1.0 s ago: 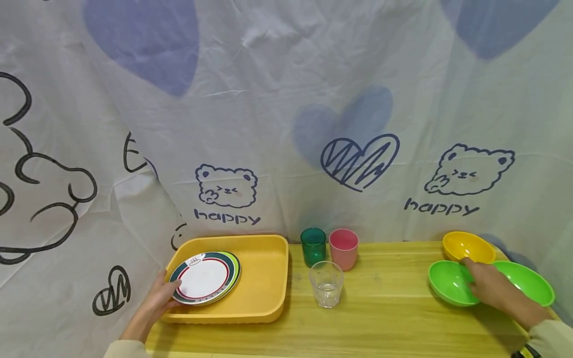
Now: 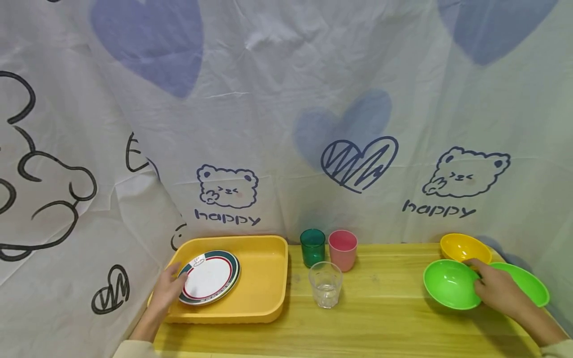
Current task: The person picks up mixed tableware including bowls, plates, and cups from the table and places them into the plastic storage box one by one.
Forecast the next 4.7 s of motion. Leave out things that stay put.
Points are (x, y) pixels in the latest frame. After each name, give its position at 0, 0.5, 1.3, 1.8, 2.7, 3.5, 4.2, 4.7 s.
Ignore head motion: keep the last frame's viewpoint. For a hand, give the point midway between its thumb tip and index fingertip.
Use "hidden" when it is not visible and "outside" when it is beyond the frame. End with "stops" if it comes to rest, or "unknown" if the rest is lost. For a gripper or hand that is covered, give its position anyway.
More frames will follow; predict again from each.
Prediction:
green plastic bowl: (452, 284) (448, 277) (425, 266) (407, 263) (381, 265) (354, 274) (333, 277) (327, 280)
left hand: (188, 264) (204, 254) (226, 245) (239, 244) (262, 247) (289, 250) (306, 253) (309, 259)
right hand: (459, 266) (457, 262) (434, 257) (416, 253) (392, 254) (366, 260) (345, 260) (340, 261)

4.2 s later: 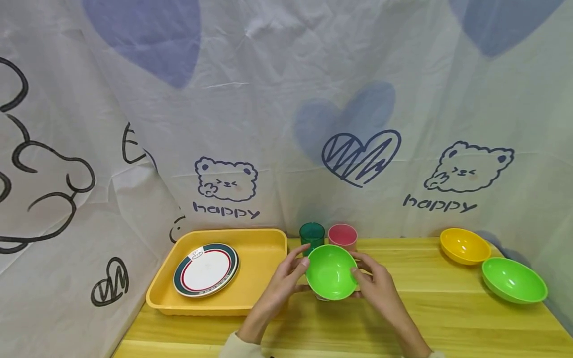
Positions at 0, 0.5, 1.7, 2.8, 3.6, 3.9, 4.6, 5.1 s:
green plastic bowl: (332, 272) (326, 275) (264, 245) (259, 252) stops
green plastic bowl: (515, 280) (515, 280) (515, 280) hidden hidden hidden (494, 272) (477, 262)
left hand: (306, 248) (309, 254) (249, 240) (244, 247) (244, 244) (242, 241) stops
right hand: (344, 255) (339, 256) (418, 247) unknown

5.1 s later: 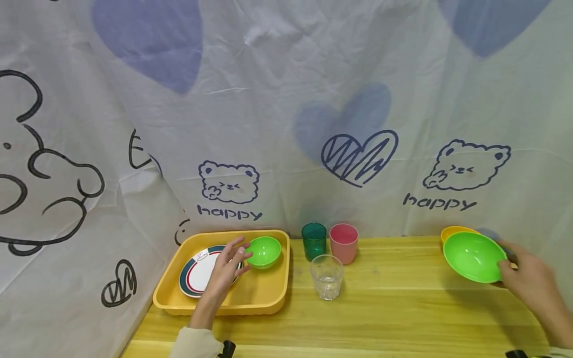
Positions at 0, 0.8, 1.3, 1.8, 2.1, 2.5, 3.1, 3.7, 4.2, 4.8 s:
green plastic bowl: (475, 258) (437, 246) (418, 244) (401, 245) (393, 244) (380, 247) (356, 258) (342, 267) (337, 271) (289, 249)
left hand: (245, 238) (252, 232) (265, 230) (283, 230) (290, 232) (301, 236) (316, 242) (321, 248) (317, 251) (274, 237)
right hand: (491, 246) (450, 238) (430, 236) (414, 235) (408, 235) (394, 237) (369, 243) (355, 249) (351, 251) (404, 230)

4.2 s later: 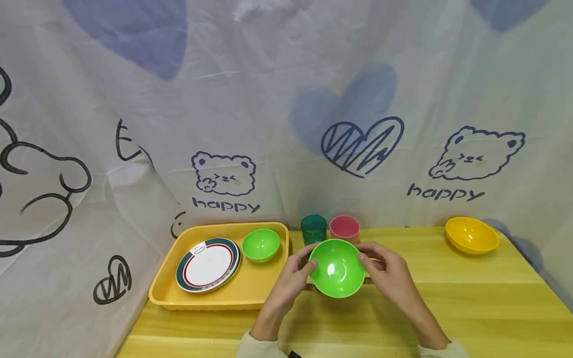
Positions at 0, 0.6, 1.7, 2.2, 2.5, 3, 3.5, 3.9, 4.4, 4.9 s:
green plastic bowl: (338, 268) (287, 246) (257, 241) (259, 244) stops
yellow plastic bowl: (472, 236) (472, 236) (471, 236) (474, 237) (476, 238) (478, 239) (482, 238) (474, 234) (475, 224) (461, 226)
left hand: (316, 247) (272, 232) (244, 232) (245, 237) (246, 238) (243, 234) (236, 229) (239, 224) (241, 219) (248, 219)
right hand: (352, 247) (408, 225) (475, 230) unknown

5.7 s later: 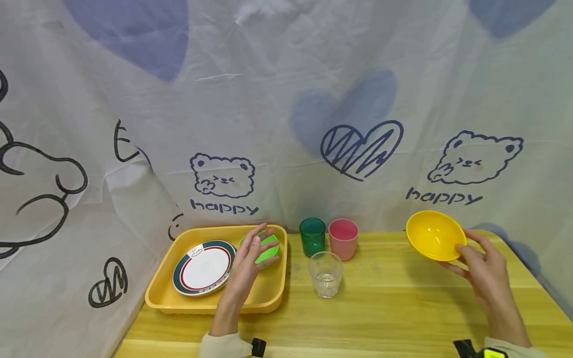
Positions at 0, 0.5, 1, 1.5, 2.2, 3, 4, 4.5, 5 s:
yellow plastic bowl: (436, 236) (409, 239) (385, 246) (359, 260) (341, 272) (330, 274) (265, 241) (256, 241) (258, 244)
left hand: (262, 227) (281, 232) (294, 237) (310, 243) (320, 250) (312, 252) (249, 231) (244, 232) (244, 235)
right hand: (446, 234) (421, 235) (397, 236) (371, 244) (352, 253) (344, 254) (336, 263) (330, 266) (325, 266)

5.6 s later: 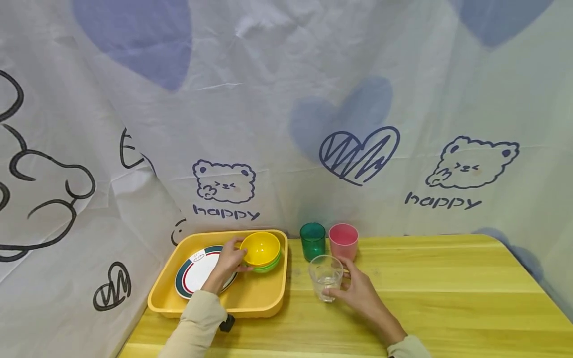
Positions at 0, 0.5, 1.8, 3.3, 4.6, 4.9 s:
clear cup: (327, 278) (335, 261) (349, 250) (340, 263) (323, 266) (309, 262)
left hand: (247, 241) (245, 235) (296, 232) (326, 247) (317, 248) (304, 247)
right hand: (325, 268) (334, 250) (349, 241) (342, 254) (327, 256) (327, 253)

